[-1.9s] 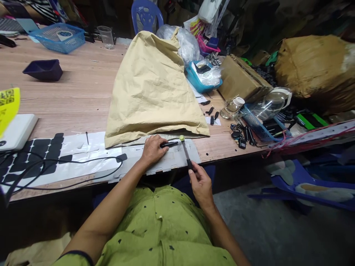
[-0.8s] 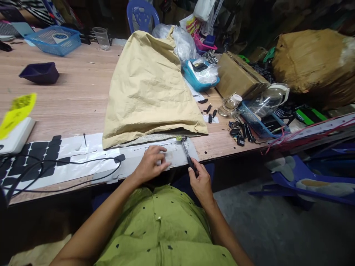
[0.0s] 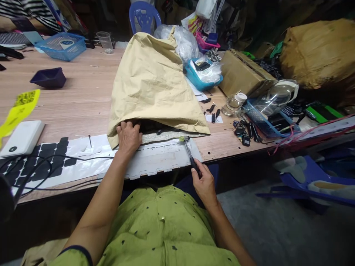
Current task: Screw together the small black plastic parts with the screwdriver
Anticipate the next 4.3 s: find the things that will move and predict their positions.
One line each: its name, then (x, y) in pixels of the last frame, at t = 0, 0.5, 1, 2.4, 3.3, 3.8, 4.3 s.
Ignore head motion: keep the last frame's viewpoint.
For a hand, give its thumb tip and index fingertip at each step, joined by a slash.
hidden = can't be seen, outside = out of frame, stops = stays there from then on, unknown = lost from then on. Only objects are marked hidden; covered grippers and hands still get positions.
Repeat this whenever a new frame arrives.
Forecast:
small black plastic part: hidden (151, 133) (167, 144) (167, 143) hidden hidden hidden
small black plastic part: hidden hidden (138, 136) (138, 136) (138, 136) (146, 138) (165, 144)
left hand: (141, 133)/(142, 127) (152, 135)/(150, 134) (166, 146)/(167, 144) (166, 147)/(167, 143) (161, 161)/(163, 157) (147, 142)/(147, 140) (164, 146)/(164, 144)

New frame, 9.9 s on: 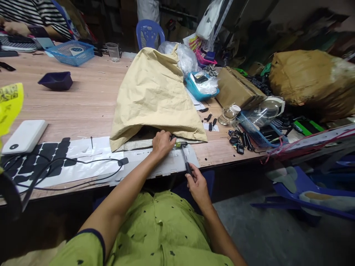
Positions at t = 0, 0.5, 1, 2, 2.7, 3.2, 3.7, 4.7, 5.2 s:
small hammer with yellow-green tip: hidden hidden (179, 160) (177, 161) (189, 159) (188, 158) (188, 159) (182, 163) (187, 161)
small black plastic part: (171, 137) (162, 149) (164, 149) (163, 148) (168, 179) hidden hidden hidden hidden
small black plastic part: hidden hidden hidden hidden hidden hidden (145, 135) (166, 152) (167, 152)
left hand: (173, 139)/(171, 138) (161, 151)/(163, 148) (164, 151)/(165, 149) (165, 151)/(166, 149) (166, 181)/(170, 177) (156, 137)/(153, 136) (149, 136)/(148, 135) (164, 155)/(166, 152) (164, 155)/(166, 152)

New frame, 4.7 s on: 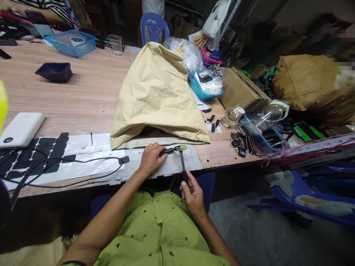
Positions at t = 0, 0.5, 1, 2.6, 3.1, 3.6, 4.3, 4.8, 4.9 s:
small hammer with yellow-green tip: (183, 163) (187, 161) (191, 158) (192, 162) stops
small black plastic part: (167, 151) (168, 151) (168, 146) (166, 145) (166, 144) (166, 144) (167, 145) (173, 164) hidden
left hand: (165, 154)/(167, 151) (165, 154)/(167, 151) (164, 148)/(164, 153) (161, 144)/(161, 153) (161, 143)/(161, 153) (161, 143)/(161, 152) (162, 145)/(159, 154) (168, 164)/(166, 171) (169, 186)/(167, 192)

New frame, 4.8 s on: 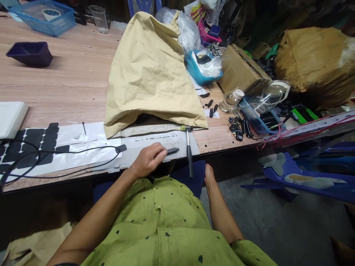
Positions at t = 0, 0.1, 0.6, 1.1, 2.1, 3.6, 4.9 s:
small hammer with yellow-green tip: (189, 149) (189, 149) (189, 149) (189, 149) (196, 153) (190, 138) (187, 140)
left hand: (166, 151)/(164, 158) (168, 171)/(166, 178) (165, 175)/(166, 174) (145, 124)/(144, 124) (164, 141)/(165, 139) (167, 142)/(167, 141) (155, 138)/(155, 141)

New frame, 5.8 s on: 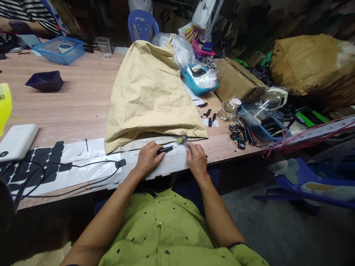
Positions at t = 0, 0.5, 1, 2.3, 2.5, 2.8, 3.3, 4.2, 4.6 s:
small hammer with yellow-green tip: (188, 149) (181, 157) (174, 159) (185, 151) (185, 151) (184, 151) (183, 151) (184, 150) (179, 155)
left hand: (163, 152)/(164, 149) (163, 152)/(165, 149) (163, 152)/(166, 150) (162, 188)/(166, 186) (164, 190)/(167, 183) (141, 142)/(141, 145) (135, 130)/(134, 124) (161, 152)/(162, 148) (162, 151)/(163, 149)
right hand: (190, 149)/(186, 144) (181, 160)/(175, 154) (175, 161)/(169, 155) (186, 153)/(183, 147) (186, 153)/(183, 147) (185, 153)/(182, 147) (185, 153)/(182, 147) (186, 151)/(182, 146) (180, 157)/(174, 152)

